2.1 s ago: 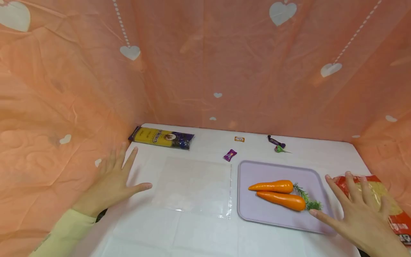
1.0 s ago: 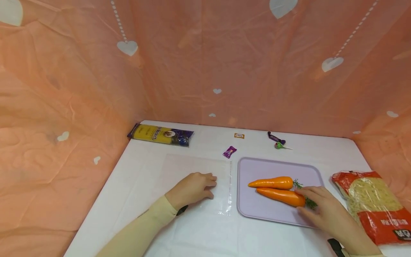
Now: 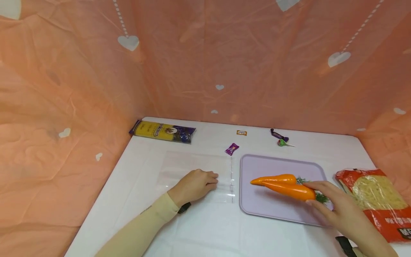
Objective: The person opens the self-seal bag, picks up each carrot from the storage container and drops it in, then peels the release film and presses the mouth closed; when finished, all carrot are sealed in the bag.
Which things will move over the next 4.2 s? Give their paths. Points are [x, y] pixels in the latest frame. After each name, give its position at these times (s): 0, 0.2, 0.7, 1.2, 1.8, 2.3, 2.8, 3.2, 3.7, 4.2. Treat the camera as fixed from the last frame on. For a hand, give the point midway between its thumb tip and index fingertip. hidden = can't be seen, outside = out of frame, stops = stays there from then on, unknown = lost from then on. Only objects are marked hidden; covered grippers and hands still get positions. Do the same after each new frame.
orange carrot with green top: [292, 191] [288, 185] [255, 179] [251, 182] [234, 179] [222, 178] [218, 179] [216, 181] [211, 185] [211, 185]
left hand: [216, 184] [217, 184] [217, 181] [217, 179] [218, 177] [217, 175] stops
right hand: [301, 193] [297, 189] [265, 180] [259, 181] [243, 179] [231, 177] [222, 175] [217, 175] [253, 176] [288, 180]

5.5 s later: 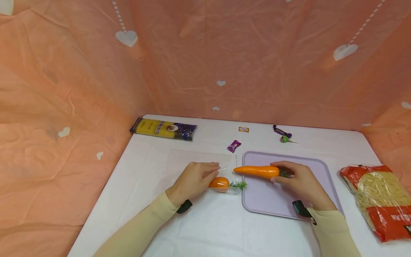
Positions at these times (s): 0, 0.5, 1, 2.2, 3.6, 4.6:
clear self-seal plastic bag: [198, 173] [199, 173] [198, 173] [199, 174] [201, 175] [206, 180]
orange carrot with green top: [259, 171] [239, 168] [225, 168] [219, 168] [213, 171] [214, 165]
left hand: [217, 170] [217, 169] [217, 169] [217, 170] [221, 153] [217, 148]
right hand: [268, 172] [246, 169] [230, 168] [219, 168] [213, 194] [228, 185]

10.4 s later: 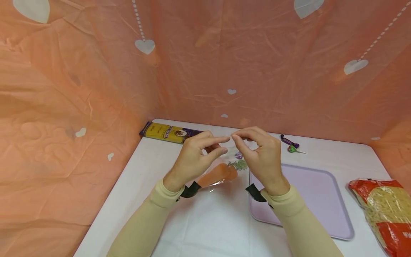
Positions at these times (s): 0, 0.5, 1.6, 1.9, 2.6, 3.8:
thin translucent release film strip: [232, 136] [244, 137] [285, 147] [293, 152] [302, 161] [295, 199]
left hand: [226, 146] [224, 143] [219, 139] stops
right hand: [231, 136] [253, 128] [312, 146] [322, 151] [335, 161] [302, 166]

